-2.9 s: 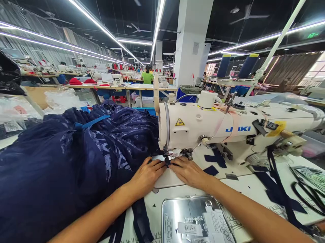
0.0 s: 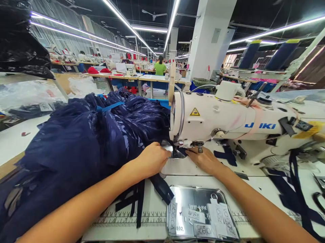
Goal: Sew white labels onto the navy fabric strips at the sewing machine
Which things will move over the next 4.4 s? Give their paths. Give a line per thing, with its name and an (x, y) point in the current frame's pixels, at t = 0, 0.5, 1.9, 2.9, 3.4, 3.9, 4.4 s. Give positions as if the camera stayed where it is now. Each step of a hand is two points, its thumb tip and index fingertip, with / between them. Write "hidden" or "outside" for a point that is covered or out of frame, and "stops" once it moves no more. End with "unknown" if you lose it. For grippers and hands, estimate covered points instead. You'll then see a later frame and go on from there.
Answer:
navy garment strap: (162, 189) (167, 166) (175, 164) (173, 159) (167, 170) stops
white label: hidden hidden hidden (174, 171) (174, 166) (175, 161) (174, 167)
navy fabric scrap: (179, 153) (185, 150) stops
left hand: (165, 159)/(165, 164) (163, 169)/(169, 170) (179, 166)/(177, 170) (181, 164)/(177, 169) (178, 163)/(173, 167) (179, 163)/(175, 164) (175, 170)/(172, 174)
right hand: (190, 154)/(186, 153) (201, 162)/(199, 161) (177, 226)/(184, 227) (182, 162)/(182, 175) (178, 161)/(180, 162) (179, 157)/(182, 164) (213, 165)/(209, 161)

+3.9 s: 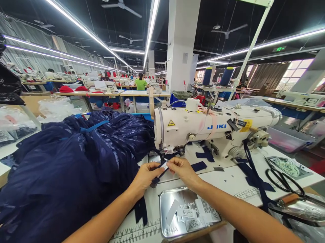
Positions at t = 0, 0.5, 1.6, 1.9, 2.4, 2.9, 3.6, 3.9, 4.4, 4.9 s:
navy garment strap: (158, 176) (157, 176) (164, 170) (163, 171) (163, 172) (160, 171) (162, 172) stops
navy rectangular fabric tab: (199, 166) (197, 166) (177, 167) (174, 165) (172, 166) (163, 166) (163, 169) stops
left hand: (167, 168)/(164, 170) (164, 175)/(162, 181) (161, 171)/(160, 177) (161, 173)/(159, 178) (161, 172)/(159, 179) (157, 173)/(158, 175) (158, 175)/(157, 179) (158, 175)/(157, 181) (156, 183)/(157, 187) (156, 181)/(158, 185)
right hand: (167, 162)/(170, 169) (196, 165)/(193, 163) (180, 176)/(180, 173) (177, 173)/(181, 177) (175, 170)/(177, 174) (164, 168)/(164, 172) (164, 168)/(165, 173) (165, 174)/(162, 178) (169, 173)/(160, 174) (168, 171)/(161, 173)

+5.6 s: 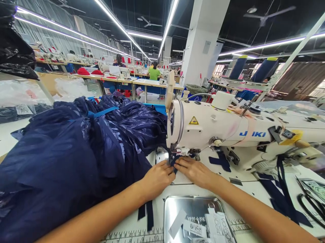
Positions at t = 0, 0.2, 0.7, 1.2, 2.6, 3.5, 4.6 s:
navy garment strap: (173, 167) (173, 162) (172, 161) (172, 158) (165, 157) (171, 158) (168, 156)
left hand: (170, 178)/(171, 178) (173, 173)/(173, 174) (173, 171)/(175, 171) (175, 166)/(174, 170) (153, 158)/(162, 155) (171, 165)/(170, 168) (161, 166)/(171, 162)
right hand: (182, 171)/(174, 167) (183, 166)/(175, 163) (183, 164)/(174, 162) (184, 163)/(174, 159) (179, 169)/(173, 168) (180, 167)/(173, 166) (178, 168)/(173, 160)

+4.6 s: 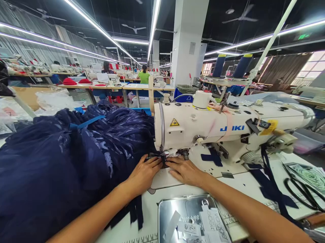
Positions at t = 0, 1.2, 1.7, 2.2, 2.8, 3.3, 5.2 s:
navy garment strap: (160, 159) (155, 152) (155, 153) (155, 154) hidden hidden hidden
navy fabric scrap: hidden (168, 163) (168, 164) (167, 164) (167, 164) (164, 166) (164, 170)
left hand: (153, 171)/(164, 166) (156, 162)/(160, 158) (157, 161)/(160, 158) (158, 160)/(160, 157) (156, 155)/(154, 156) (163, 156)/(158, 161) unknown
right hand: (170, 171)/(166, 164) (178, 169)/(176, 173) (175, 171)/(173, 174) (174, 170)/(172, 173) (171, 171)/(169, 172) (169, 172)/(167, 173) (166, 172)/(163, 172)

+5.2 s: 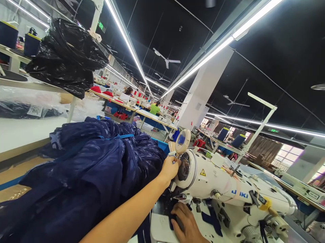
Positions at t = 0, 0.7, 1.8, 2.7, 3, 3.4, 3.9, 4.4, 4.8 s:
small metal tweezers: hidden hidden hidden hidden hidden hidden hidden (166, 220) (170, 212)
right hand: (175, 218)/(172, 217) (175, 219)/(172, 218) (178, 218)/(175, 216) (178, 219)/(174, 216) (176, 220)/(172, 216) (177, 219)/(173, 216) (178, 219)/(174, 218) (178, 212)/(175, 219) (186, 214)/(184, 219)

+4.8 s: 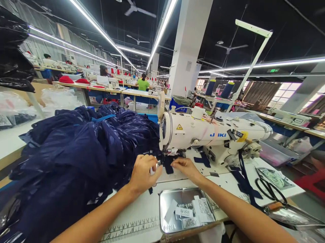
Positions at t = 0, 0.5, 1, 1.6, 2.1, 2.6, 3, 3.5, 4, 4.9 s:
small metal tweezers: (155, 167) (163, 161) (160, 160) (158, 159) (160, 155) (160, 155) (160, 155) (160, 156) (161, 156) hidden
left hand: (163, 168)/(160, 173) (178, 170)/(167, 162) (169, 172)/(172, 171) (160, 160)/(164, 162) (162, 158)/(166, 156) (162, 157)/(165, 156) (163, 157)/(165, 155) (164, 157)/(166, 155) (166, 155)/(166, 156) (170, 167)/(173, 166)
right hand: (171, 164)/(171, 167) (170, 170)/(171, 173) (172, 169)/(173, 173) (170, 157)/(166, 163) (167, 157)/(162, 157) unknown

